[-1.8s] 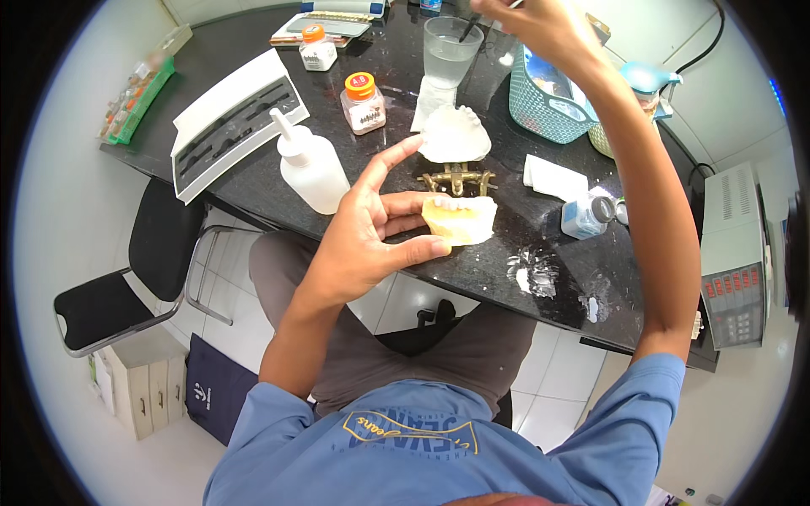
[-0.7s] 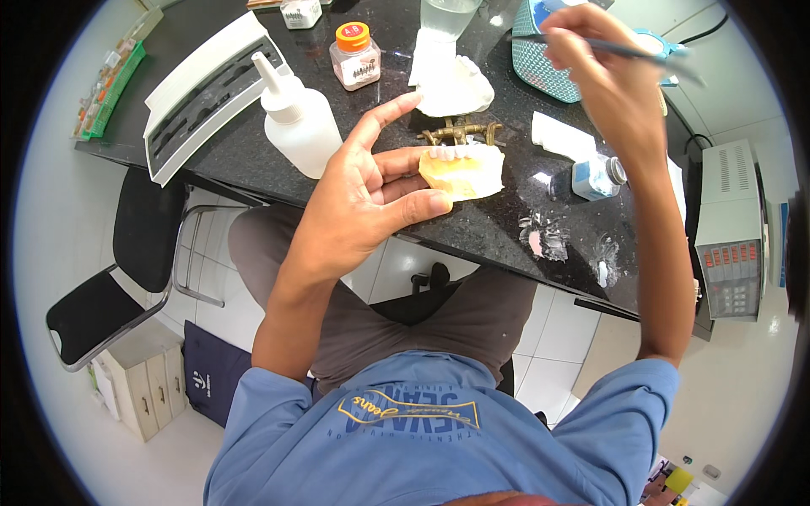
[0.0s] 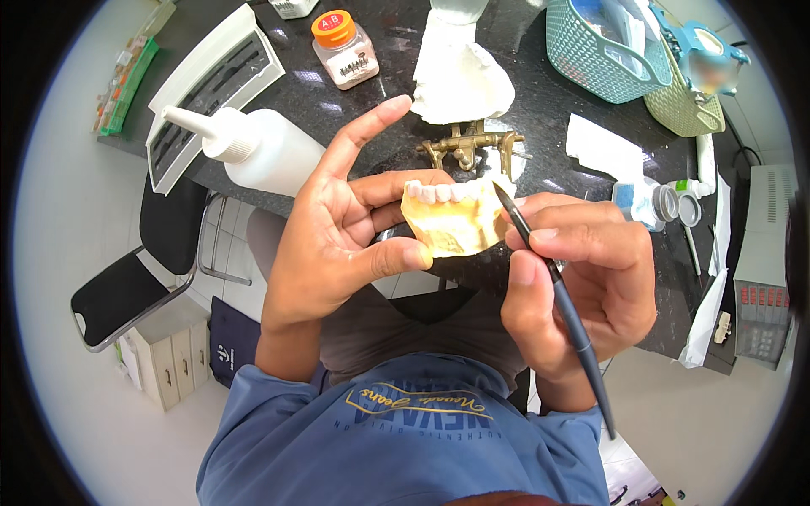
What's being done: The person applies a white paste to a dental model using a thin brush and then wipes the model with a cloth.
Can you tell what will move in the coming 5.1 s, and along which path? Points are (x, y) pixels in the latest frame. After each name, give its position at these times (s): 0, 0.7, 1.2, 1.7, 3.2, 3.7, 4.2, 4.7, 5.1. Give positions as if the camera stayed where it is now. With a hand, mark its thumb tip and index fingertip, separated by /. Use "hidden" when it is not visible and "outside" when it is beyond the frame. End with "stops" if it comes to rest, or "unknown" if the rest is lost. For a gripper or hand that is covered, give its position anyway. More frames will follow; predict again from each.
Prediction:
thin black brush: (564, 307) (563, 294) (562, 287) (561, 286) (573, 305) (602, 305) (630, 340) (614, 340) (615, 340)
yellow dental model on brass articulator: (457, 215) (462, 220) (462, 220) (462, 220) (461, 221) (464, 212) (471, 199) (473, 205) (472, 207)
left hand: (446, 257)/(389, 113) (455, 253)/(385, 110) (453, 256)/(386, 112) (458, 254)/(386, 111) (456, 259)/(387, 111) (456, 266)/(395, 110) (469, 254)/(412, 108) (482, 266)/(416, 115) (487, 270)/(414, 114)
right hand: (526, 251)/(549, 232) (519, 257)/(562, 251) (513, 251)/(556, 245) (516, 244)/(555, 242) (531, 264)/(560, 257) (552, 290)/(597, 264) (613, 304)/(620, 296) (583, 303)/(592, 302) (586, 303)/(593, 301)

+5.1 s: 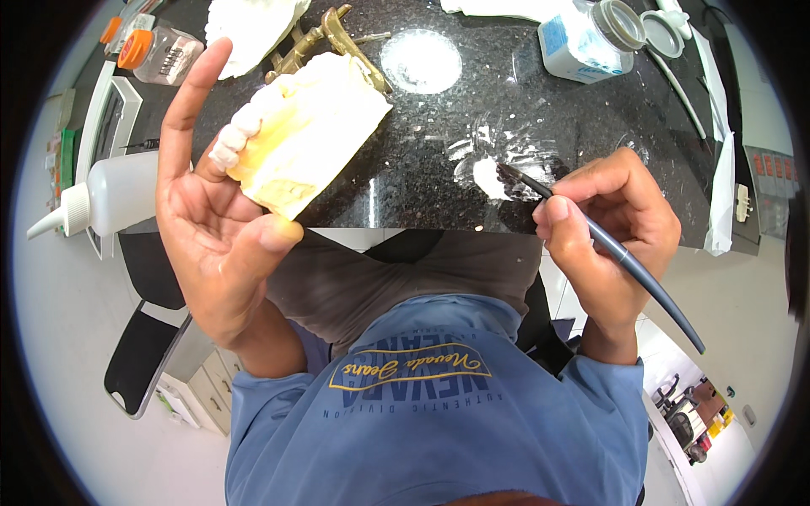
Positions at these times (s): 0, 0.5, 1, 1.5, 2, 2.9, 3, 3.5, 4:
thin black brush: (610, 247) (610, 248) (566, 269) (443, 264) (434, 272) (426, 278) (414, 287) (438, 279) (442, 273)
yellow dental model on brass articulator: (304, 133) (302, 138) (336, 136) (328, 145) (324, 145) (317, 145) (317, 145) (316, 145) (324, 140)
left hand: (295, 217)/(227, 69) (291, 222)/(225, 73) (325, 219)/(248, 69) (330, 218)/(249, 65) unknown
right hand: (552, 201)/(563, 196) (548, 203)/(558, 198) (512, 263)/(579, 206) (369, 231)/(415, 178) (357, 230)/(397, 180) (357, 239)/(396, 188) (350, 241)/(391, 188) (360, 239)/(416, 181) (377, 229)/(436, 192)

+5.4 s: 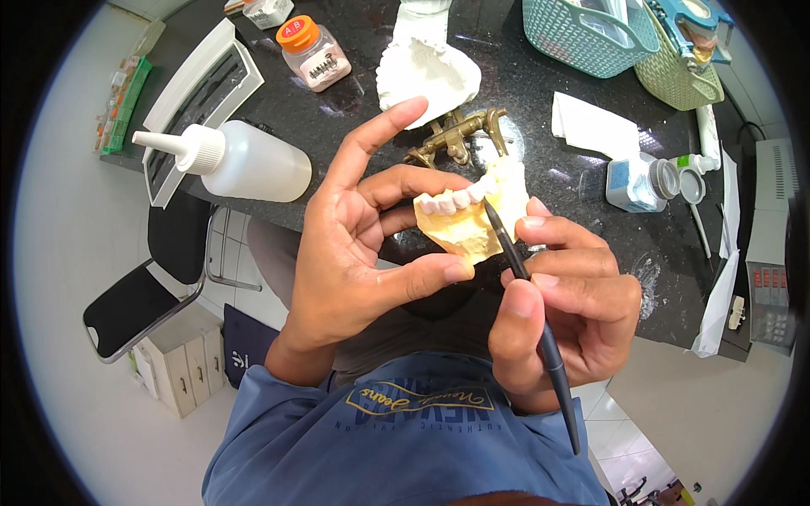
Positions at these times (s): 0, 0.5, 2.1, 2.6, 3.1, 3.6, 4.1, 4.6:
thin black brush: (542, 321) (539, 322) (550, 308) (552, 312) (546, 310) (561, 306) (540, 303) (542, 302)
right hand: (507, 289)/(548, 276) (505, 287)/(544, 274) (514, 277)/(553, 262) (506, 281)/(554, 268) (497, 281)/(545, 269) (508, 284)/(564, 268) (496, 272)/(535, 258) (497, 272)/(539, 256)

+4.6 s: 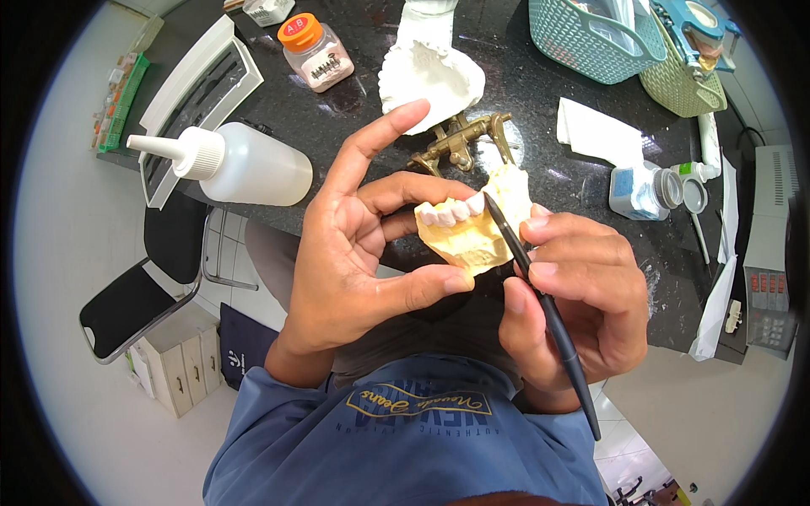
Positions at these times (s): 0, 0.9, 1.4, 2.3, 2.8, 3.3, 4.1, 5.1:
thin black brush: (551, 312) (621, 333) (550, 336) (552, 328) (555, 326) (554, 327) (584, 313) (578, 309)
yellow dental model on brass articulator: (472, 223) (480, 212) (479, 212) (479, 213) hidden hidden (476, 215) (477, 207)
right hand: (505, 282)/(549, 267) (582, 292)/(627, 277) (500, 273)/(543, 278) (505, 272)/(546, 271) (503, 267)/(547, 263) (502, 269)/(540, 265) (528, 273)/(579, 254) (541, 268)/(574, 251)

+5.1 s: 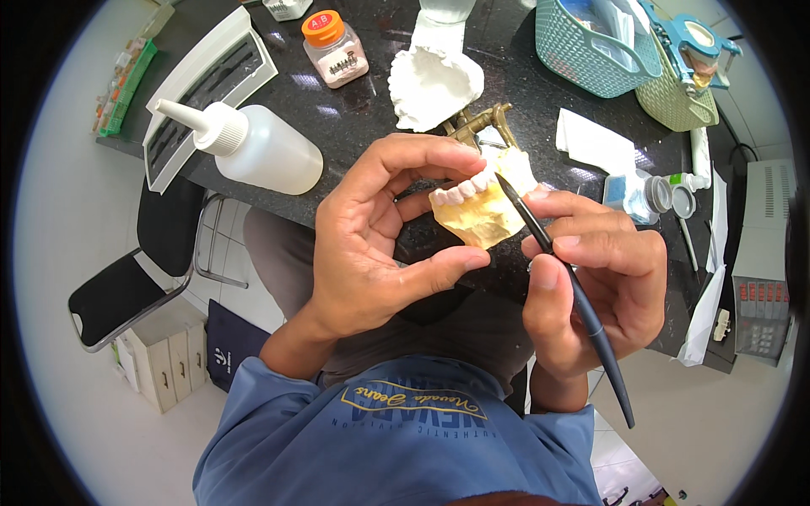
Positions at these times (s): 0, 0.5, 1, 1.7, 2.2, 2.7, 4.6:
thin black brush: (576, 293) (578, 292) (578, 294) (567, 296) (568, 294) (566, 294) (658, 307)
right hand: (542, 256)/(571, 240) (542, 256)/(572, 236) (544, 256)/(570, 235) (532, 253)/(554, 237) (533, 251)/(554, 235) (533, 252)/(552, 237) (638, 212)/(652, 171)

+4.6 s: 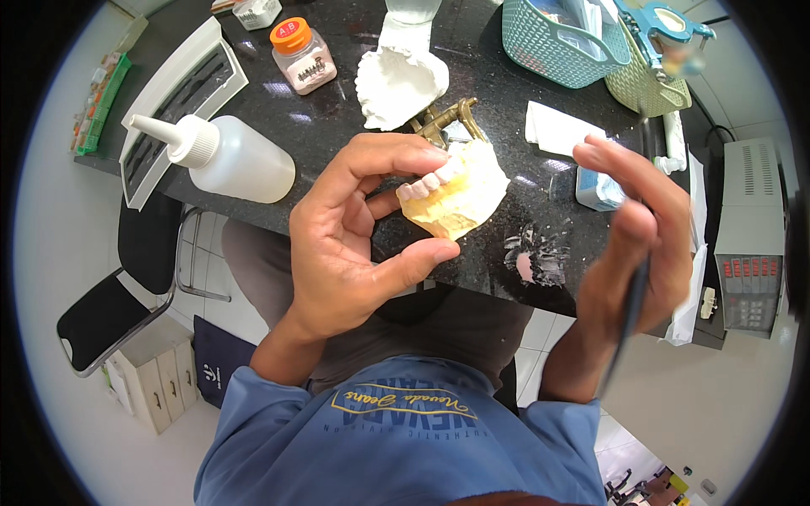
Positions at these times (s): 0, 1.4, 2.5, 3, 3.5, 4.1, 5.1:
thin black brush: (635, 288) (517, 242) (524, 238) (632, 263) (632, 265) (529, 246) (651, 244)
yellow dental model on brass articulator: (454, 192) (433, 205) (433, 204) (454, 190) (452, 192) (436, 203) (454, 190)
folded white tissue cloth: (562, 130) (459, 154) (462, 154) (566, 152) (567, 158) (463, 169) (610, 131)
left hand: (456, 261)/(423, 156) (454, 251)/(427, 157) (459, 263)/(422, 159) (458, 258)/(431, 160) (458, 256)/(426, 150) (443, 245)/(363, 129) (407, 254)/(316, 158)
right hand: (608, 197)/(620, 155) (486, 204)/(468, 175) (485, 204)/(468, 170) (611, 180)/(603, 144) (615, 184)/(609, 150) (493, 204)/(476, 171) (640, 139)/(639, 107)

